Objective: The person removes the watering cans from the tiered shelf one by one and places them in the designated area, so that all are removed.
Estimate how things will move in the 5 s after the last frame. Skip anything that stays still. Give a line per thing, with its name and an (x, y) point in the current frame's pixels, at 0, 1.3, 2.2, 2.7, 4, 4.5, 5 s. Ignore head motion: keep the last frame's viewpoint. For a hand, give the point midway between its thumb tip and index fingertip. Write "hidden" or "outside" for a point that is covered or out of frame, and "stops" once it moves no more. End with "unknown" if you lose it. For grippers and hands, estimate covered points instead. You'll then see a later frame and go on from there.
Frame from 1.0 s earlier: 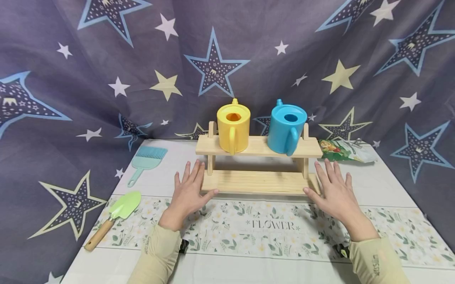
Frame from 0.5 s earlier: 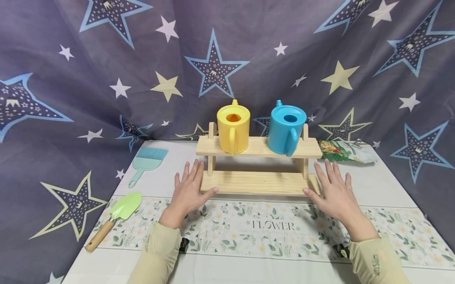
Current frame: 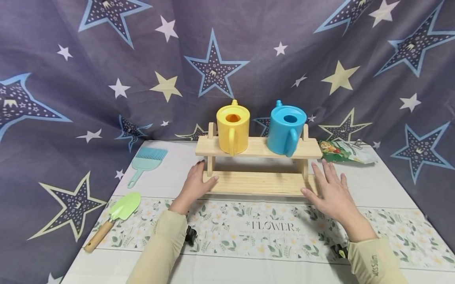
blue watering can: (286, 130) (286, 130) (288, 130) (296, 134) (331, 145) (351, 151) (356, 158)
right hand: (302, 174) (287, 148) (288, 145) (297, 149) (333, 162) (353, 169) (358, 176)

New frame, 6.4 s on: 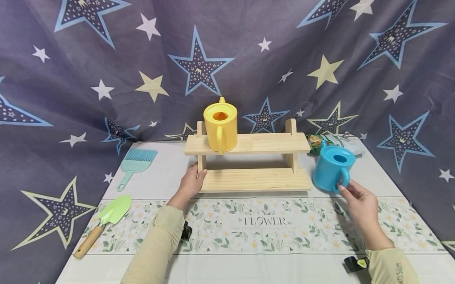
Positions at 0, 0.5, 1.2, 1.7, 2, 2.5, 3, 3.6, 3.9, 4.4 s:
right hand: (336, 180) (336, 188) (351, 179) (328, 170) (309, 167) (279, 162) (258, 160) (240, 156) (231, 155) (221, 151)

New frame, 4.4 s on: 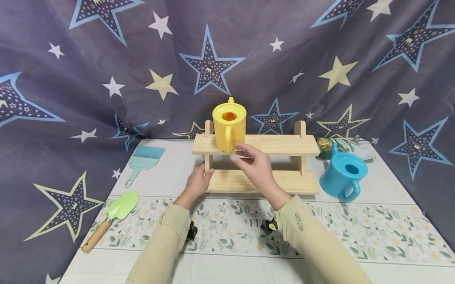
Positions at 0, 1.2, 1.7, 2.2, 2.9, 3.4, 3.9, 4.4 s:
yellow watering can: (230, 127) (230, 126) (231, 127) (233, 127) (249, 128) (261, 129) (274, 132) (291, 135)
right hand: (229, 151) (226, 144) (230, 144) (233, 144) (251, 146) (264, 148) (278, 151) (294, 154)

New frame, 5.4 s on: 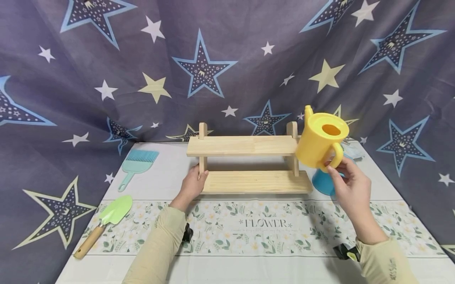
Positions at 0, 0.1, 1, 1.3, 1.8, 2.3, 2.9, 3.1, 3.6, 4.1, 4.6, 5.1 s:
yellow watering can: (321, 140) (324, 141) (352, 145) (364, 146) (382, 147) (391, 150) (388, 159) (384, 164) (374, 170) (369, 173) stops
right hand: (325, 161) (328, 162) (359, 165) (371, 166) (388, 166) (397, 168) (393, 176) (387, 181) (378, 187) (372, 188) (369, 190) (368, 193)

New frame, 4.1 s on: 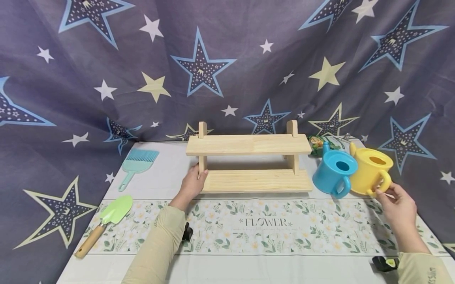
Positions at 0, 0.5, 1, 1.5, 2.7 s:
right hand: (373, 187) (370, 188) (369, 192) (379, 195) (333, 180)

